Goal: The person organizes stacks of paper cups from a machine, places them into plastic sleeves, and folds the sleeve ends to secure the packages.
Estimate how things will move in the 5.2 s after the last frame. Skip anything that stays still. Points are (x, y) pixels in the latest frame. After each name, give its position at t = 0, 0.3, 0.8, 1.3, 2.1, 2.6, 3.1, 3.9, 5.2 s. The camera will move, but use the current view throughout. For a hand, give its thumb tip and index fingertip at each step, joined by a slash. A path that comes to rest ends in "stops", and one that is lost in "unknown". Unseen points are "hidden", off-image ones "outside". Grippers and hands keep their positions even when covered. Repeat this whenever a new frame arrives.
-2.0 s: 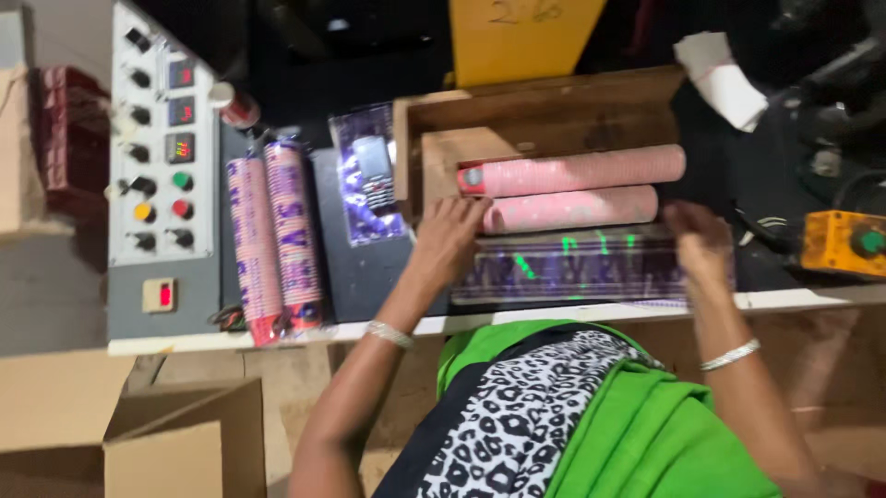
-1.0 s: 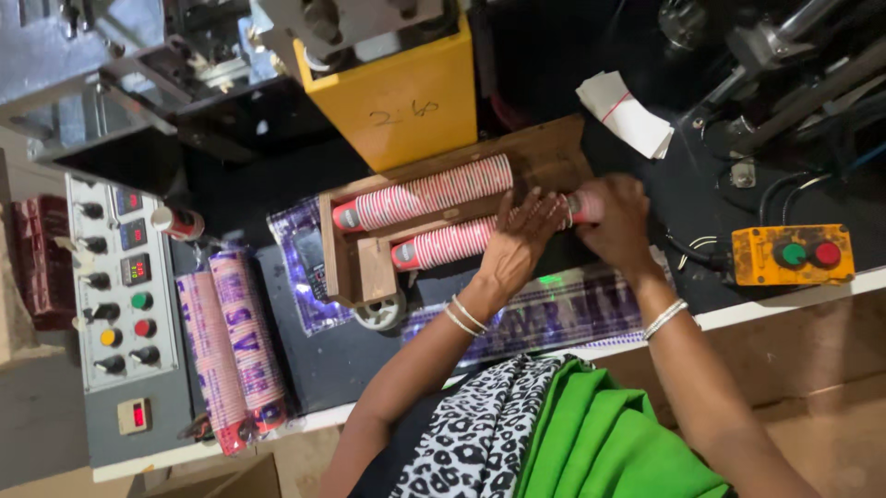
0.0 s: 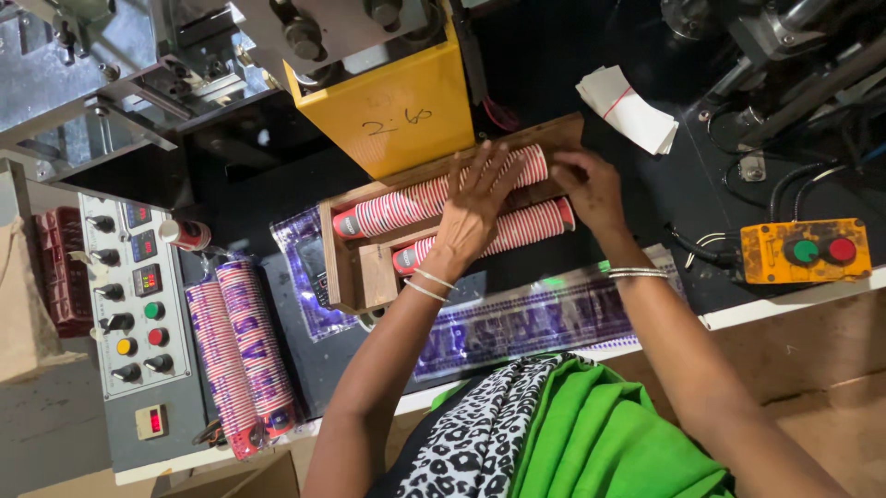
long stack of red paper cups: (440, 194) (433, 197) (433, 201) (433, 201) (433, 201) (433, 201) (433, 201) (433, 201) (502, 355)
long stack of red paper cups: (487, 237) (487, 237) (488, 234) (496, 268) stops
clear plastic sleeve with purple print: (543, 315) (543, 315) (543, 315) (544, 320) (571, 325) (548, 340) (503, 309) (495, 326) (380, 321)
left hand: (485, 199)/(519, 156) (490, 203)/(519, 167) (513, 294)/(521, 266) (497, 351)/(486, 305) (578, 322)/(563, 306) (531, 314)/(532, 309) (472, 261)/(469, 266) (456, 305)/(449, 310) (304, 223)/(282, 232)
right hand: (552, 171)/(556, 152) (558, 167)/(567, 160) (571, 220)/(591, 198) (646, 308)/(644, 294) (593, 318)/(613, 326) (561, 311)/(558, 300) (558, 303)/(554, 299) (570, 164)/(571, 153) (487, 309)/(419, 295)

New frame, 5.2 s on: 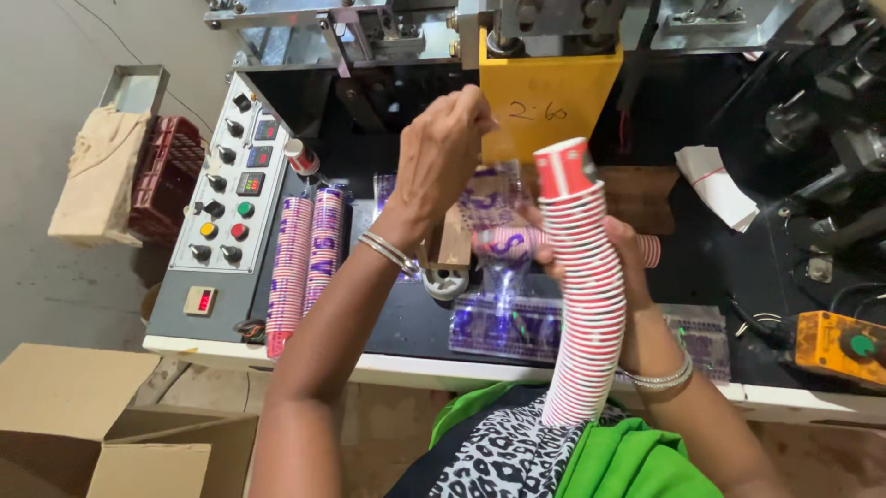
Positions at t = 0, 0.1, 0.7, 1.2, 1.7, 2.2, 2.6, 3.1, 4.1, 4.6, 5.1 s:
long stack of red paper cups: (587, 284) (564, 286) (607, 320) (591, 312) (654, 311) (741, 317) (811, 447) outside (635, 344) (619, 314) (513, 331)
clear plastic sleeve with purple print: (496, 228) (487, 230) (637, 244) (586, 315) (650, 311) (745, 305) (809, 433) outside (636, 336) (620, 307) (514, 331)
left hand: (492, 120)/(478, 118) (496, 131)/(488, 128) (596, 342)/(592, 335) (602, 351)/(602, 344) (725, 303)/(705, 288) (714, 219)/(726, 225) (725, 408)/(709, 419) (716, 215)/(708, 268) (654, 292)/(656, 284) (622, 261)/(622, 237) (528, 296)/(525, 288)
right hand: (609, 217)/(546, 206) (573, 219)/(519, 221) (644, 335)/(628, 326) (651, 424)/(644, 405) (743, 399)/(723, 357) (853, 333)/(849, 290) (828, 370)/(859, 335) (854, 274)/(845, 263) (691, 306)/(697, 296) (579, 327)/(628, 261) (585, 319)/(594, 319)

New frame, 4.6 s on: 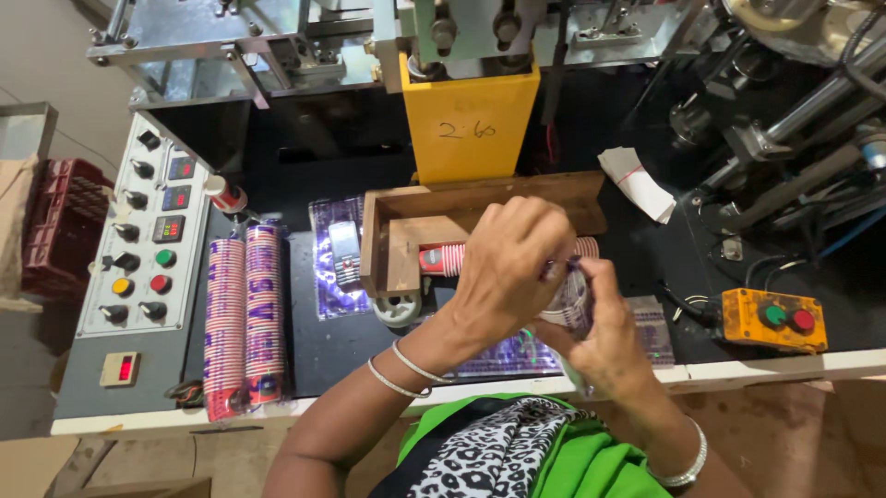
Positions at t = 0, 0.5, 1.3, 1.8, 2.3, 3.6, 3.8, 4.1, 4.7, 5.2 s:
long stack of red paper cups: (568, 311) (472, 343) (229, 320) (226, 332) stops
long stack of red paper cups: (460, 259) (460, 259) (516, 249) (520, 244) (468, 205) (453, 225) (451, 228) (451, 225) (443, 224) (443, 224)
clear plastic sleeve with purple print: (568, 304) (472, 343) (229, 320) (226, 332) stops
short stack of red paper cups: hidden hidden hidden hidden hidden hidden hidden hidden (536, 247) (508, 256)
single red paper cup: hidden hidden hidden hidden hidden hidden hidden hidden (522, 242) (398, 247)
left hand: (564, 261)/(562, 239) (481, 307)/(477, 299) (306, 283)/(269, 253) (447, 261)/(452, 223) (441, 256)/(422, 214) (477, 235)/(497, 206) (475, 236)/(496, 210) (477, 229)/(499, 206) (512, 255)/(497, 234) (399, 263)/(390, 265)
right hand: (533, 330)/(568, 259) (537, 322)/(545, 320) (593, 256)/(610, 242) (602, 248)/(609, 238) (573, 225)/(586, 210) (497, 234)/(498, 199) (501, 240)/(498, 201) (508, 237)/(508, 196) (509, 260)/(535, 223) (487, 271)/(515, 233)

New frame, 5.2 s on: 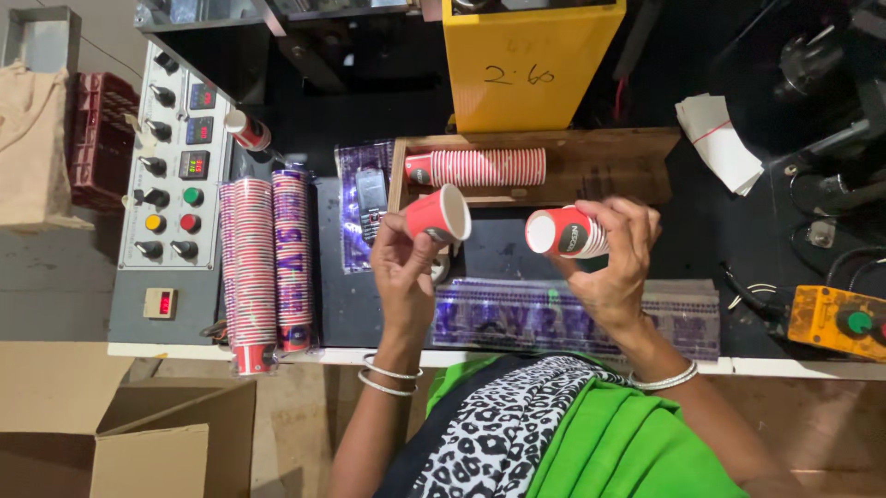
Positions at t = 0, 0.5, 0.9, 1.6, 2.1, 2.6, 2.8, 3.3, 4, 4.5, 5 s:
long stack of red paper cups: (476, 167) (476, 167) (476, 167) (476, 167) (476, 167) (476, 167) (476, 167) (476, 167) (476, 167) (476, 167) (557, 225)
clear plastic sleeve with purple print: (570, 317) (570, 317) (570, 317) (570, 317) (570, 317) (604, 311) (636, 318) (638, 308) (614, 311) (516, 237) (505, 232)
short stack of red paper cups: (570, 232) (574, 223) (587, 166) (589, 158) hidden hidden hidden hidden hidden hidden hidden
single red paper cup: (436, 216) (548, 226) hidden hidden hidden hidden hidden hidden hidden hidden hidden
left hand: (437, 235)/(426, 236) (547, 250)/(528, 232) (550, 257)/(541, 236) (571, 329)/(582, 308) (544, 340)/(578, 308) (597, 320)/(602, 271) (662, 313)/(654, 296) (648, 305)/(643, 297) (613, 280)/(619, 272) (485, 175)/(474, 178) (494, 162)/(491, 163)
right hand: (541, 246)/(583, 207) (566, 241)/(575, 199) (591, 183)/(593, 139) (614, 179)/(624, 158) (633, 214)/(678, 190) (700, 324)/(695, 324) (681, 336)/(715, 322) (632, 320)/(645, 326) (642, 297)/(641, 281) (623, 225)/(621, 215) (636, 246)/(594, 233)

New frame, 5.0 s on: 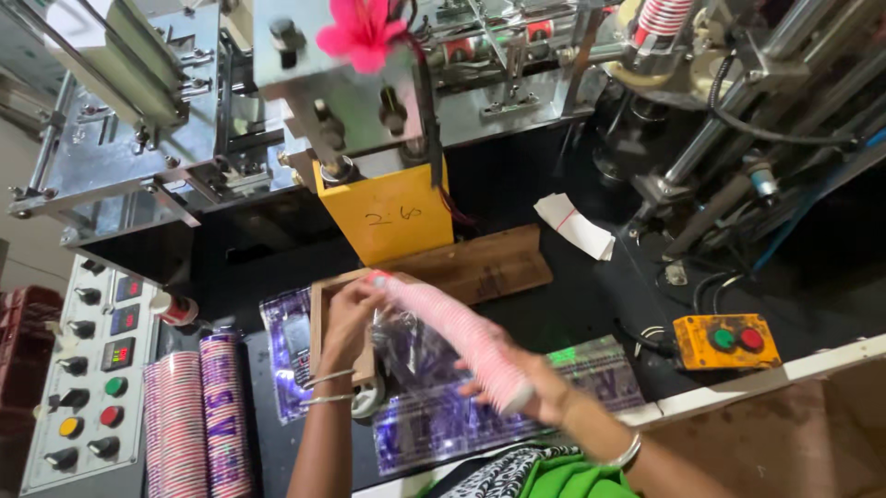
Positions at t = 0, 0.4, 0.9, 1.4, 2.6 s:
long stack of red paper cups: (454, 336) (475, 381) (407, 409) (404, 436) (500, 433)
clear plastic sleeve with purple print: (413, 353) (382, 336) (325, 355) (342, 325) (510, 419)
left hand: (382, 297)/(381, 298) (353, 266)/(340, 262) (296, 312)/(302, 306) (326, 357)/(327, 346) (489, 467)/(481, 456)
right hand: (494, 336)/(470, 334) (463, 314)/(432, 319) (380, 351)/(349, 337) (367, 347)/(347, 336) outside/(541, 486)

